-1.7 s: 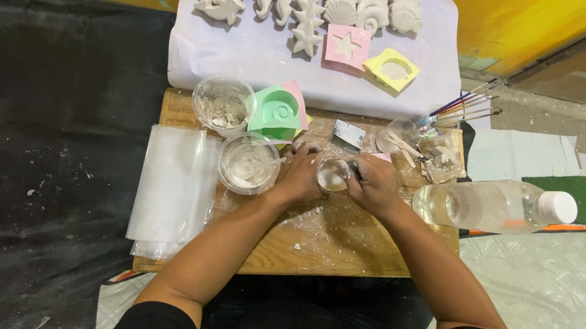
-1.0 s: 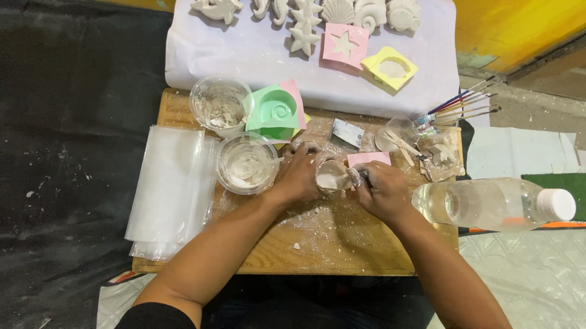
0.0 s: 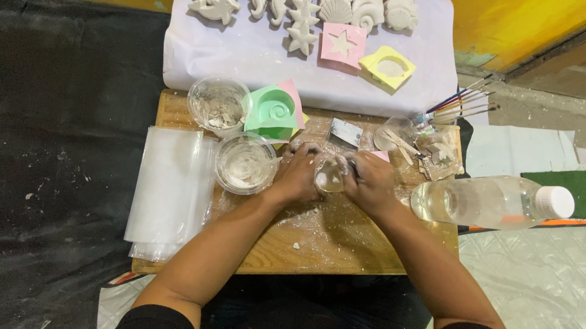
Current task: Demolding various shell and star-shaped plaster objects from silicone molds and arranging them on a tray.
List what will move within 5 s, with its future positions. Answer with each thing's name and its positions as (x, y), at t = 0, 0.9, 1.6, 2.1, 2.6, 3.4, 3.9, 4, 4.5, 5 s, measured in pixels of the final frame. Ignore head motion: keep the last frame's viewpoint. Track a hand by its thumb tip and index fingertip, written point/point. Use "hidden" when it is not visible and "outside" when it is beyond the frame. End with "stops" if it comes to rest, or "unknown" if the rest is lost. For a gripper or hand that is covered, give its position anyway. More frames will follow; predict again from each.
plaster-coated stirring stick: (339, 166) (329, 166) (344, 168) (344, 180) (327, 173) (339, 168) (340, 183) (345, 181) (327, 184) (339, 164)
right hand: (344, 165)/(345, 167) (337, 164)/(336, 168) (346, 165)/(346, 165) (354, 175)/(354, 176) (338, 169)/(338, 176) (342, 166)/(343, 167) (348, 180)/(350, 183) (353, 173)/(356, 175) (332, 182)/(332, 185) (344, 162)/(345, 165)

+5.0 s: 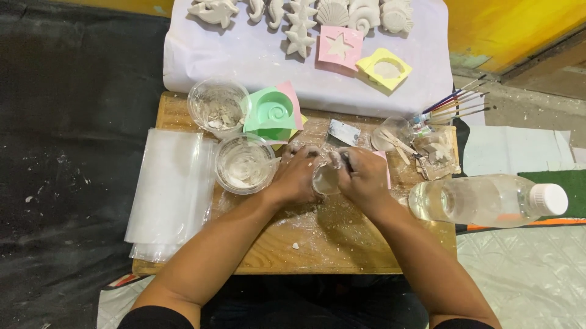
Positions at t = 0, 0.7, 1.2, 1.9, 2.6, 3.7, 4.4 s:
plaster-coated stirring stick: (334, 163) (339, 174) (318, 175) (325, 161) (339, 171) (330, 182) (336, 183)
right hand: (339, 160)/(340, 163) (348, 168)/(349, 168) (323, 171)/(324, 179) (330, 160)/(329, 161) (345, 170)/(344, 171) (335, 180)/(337, 178) (344, 178)/(347, 182)

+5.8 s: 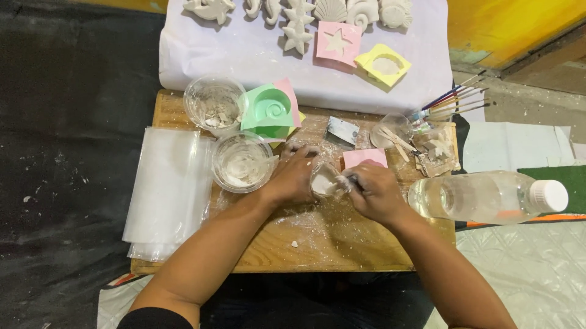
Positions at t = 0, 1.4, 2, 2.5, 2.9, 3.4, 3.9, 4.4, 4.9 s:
plaster-coated stirring stick: (335, 184) (318, 181) (319, 181) (329, 170) (341, 174) (342, 170) (333, 167) (318, 176) (323, 183)
right hand: (345, 180)/(345, 181) (321, 178)/(322, 181) (322, 177)/(327, 183) (334, 168)/(334, 173) (346, 171)/(348, 175) (347, 168)/(348, 170) (337, 164)/(337, 165) (323, 172)/(327, 177) (331, 184)/(329, 186)

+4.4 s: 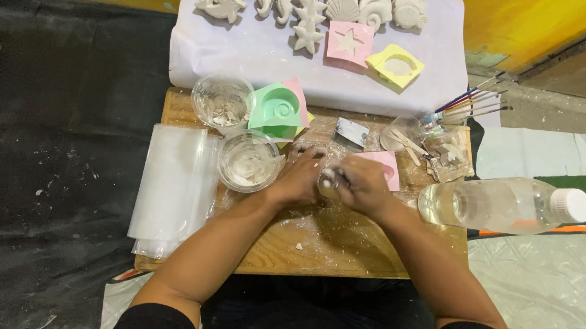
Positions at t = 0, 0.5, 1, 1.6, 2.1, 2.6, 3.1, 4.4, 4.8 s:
plaster-coated stirring stick: (327, 178) (332, 186) (344, 186) (338, 175) (336, 172) (344, 191) (343, 192) (338, 190) (341, 179)
left hand: (322, 201)/(331, 167) (327, 206)/(330, 171) (321, 205)/(329, 167) (322, 199)/(328, 165) (320, 200)/(329, 164) (323, 201)/(328, 162) (328, 204)/(332, 163) (323, 203)/(324, 155) (330, 205)/(322, 152)
right hand: (333, 175)/(337, 180) (340, 188)/(338, 189) (352, 182)/(358, 187) (339, 174)/(345, 180) (340, 170)/(352, 181) (366, 196)/(362, 189) (351, 200)/(352, 205) (353, 194)/(351, 196) (359, 185)/(357, 177)

